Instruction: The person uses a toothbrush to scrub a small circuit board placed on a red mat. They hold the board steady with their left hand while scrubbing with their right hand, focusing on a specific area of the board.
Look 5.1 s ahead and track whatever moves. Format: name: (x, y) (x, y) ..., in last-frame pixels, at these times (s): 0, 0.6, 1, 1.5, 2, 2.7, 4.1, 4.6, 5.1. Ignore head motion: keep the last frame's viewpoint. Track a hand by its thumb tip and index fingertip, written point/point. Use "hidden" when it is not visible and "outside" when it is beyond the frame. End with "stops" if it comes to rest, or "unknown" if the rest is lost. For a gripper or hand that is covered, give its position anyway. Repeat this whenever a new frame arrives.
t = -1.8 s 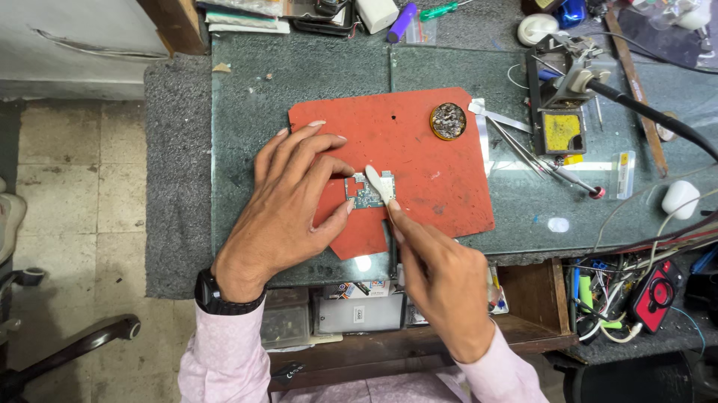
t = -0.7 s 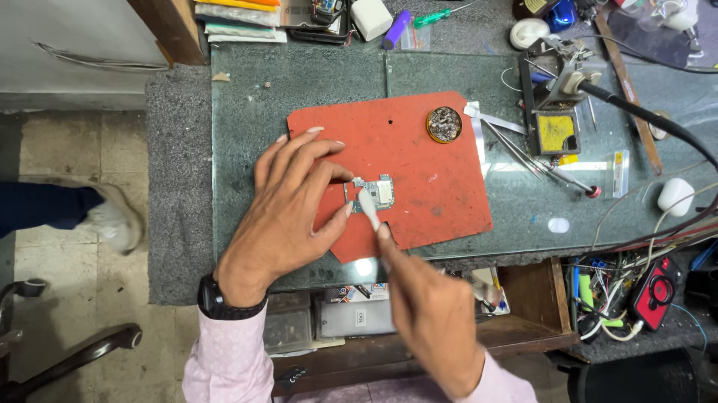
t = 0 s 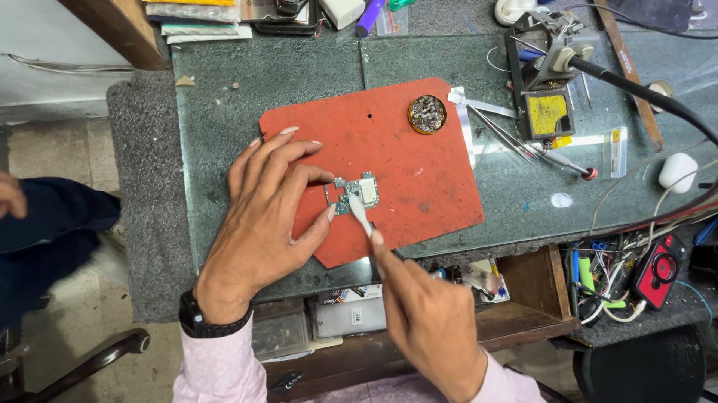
white and yellow toothbrush: (369, 228) (366, 214) (362, 201) (371, 218) (379, 228) (384, 212) (387, 213) (382, 194) (365, 220)
right hand: (389, 274)/(379, 229) (387, 260)/(375, 219) (383, 247)/(369, 208) (388, 262)/(377, 218) (400, 270)/(385, 228) (403, 257)/(394, 212) (405, 250)/(394, 209) (400, 242)/(390, 204) (387, 262)/(374, 218)

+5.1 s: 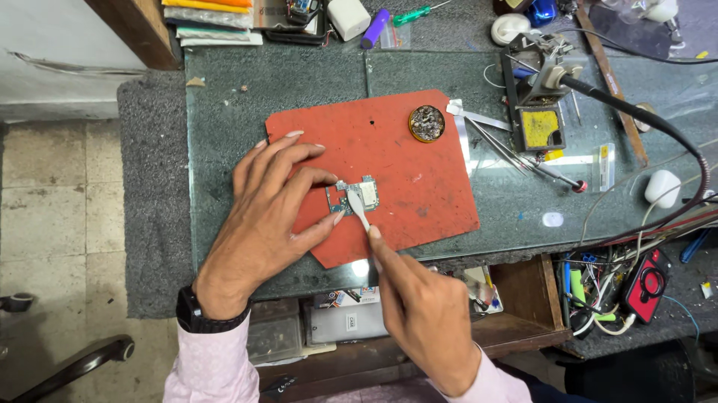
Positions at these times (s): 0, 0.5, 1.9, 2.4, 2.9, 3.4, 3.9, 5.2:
white and yellow toothbrush: (367, 225) (367, 222) (362, 228) (365, 227) (364, 205) (366, 223) (370, 225) (366, 206)
right hand: (387, 267)/(376, 223) (385, 260)/(371, 217) (380, 268)/(369, 226) (382, 265)/(372, 228) (383, 254)/(372, 218) (383, 262)/(372, 218) (387, 257)/(374, 216) (388, 251)/(375, 216)

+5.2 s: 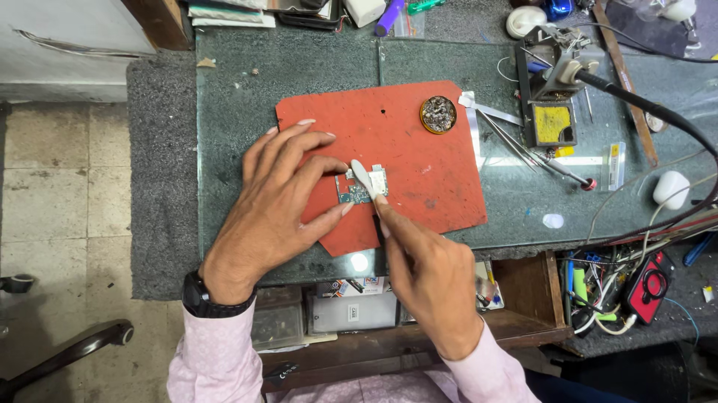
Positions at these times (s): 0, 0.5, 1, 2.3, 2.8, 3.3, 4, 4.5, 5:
white and yellow toothbrush: (374, 195) (368, 217) (367, 213) (376, 223) (376, 223) (376, 223) (403, 159) (405, 172) (400, 184)
right hand: (394, 241)/(382, 205) (389, 258)/(376, 215) (386, 245)/(371, 207) unknown

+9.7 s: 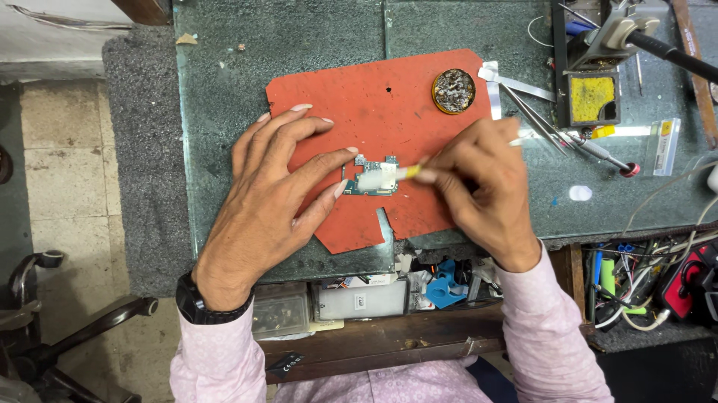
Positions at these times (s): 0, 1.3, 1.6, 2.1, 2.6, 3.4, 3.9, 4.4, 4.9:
white and yellow toothbrush: (411, 171) (411, 162) (405, 172) (407, 164) (416, 156) (407, 166) (412, 169) (420, 166) (411, 175)
right hand: (421, 175)/(429, 172) (425, 166)/(432, 162) (422, 174)/(427, 168) (423, 168)/(432, 164) (427, 161)/(435, 157) (424, 168)/(431, 163) (428, 168)/(436, 165) (439, 164)/(446, 161) (428, 171)/(436, 167)

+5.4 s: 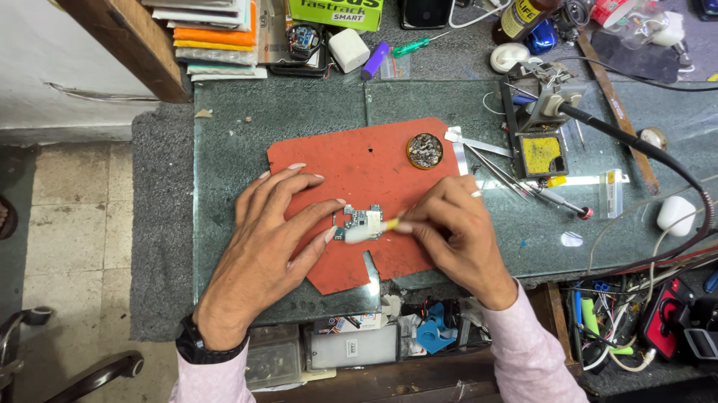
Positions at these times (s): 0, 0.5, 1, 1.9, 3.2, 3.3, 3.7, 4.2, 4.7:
white and yellow toothbrush: (390, 225) (388, 229) (388, 222) (390, 226) (390, 221) (390, 221) (387, 228) (394, 214) (398, 210)

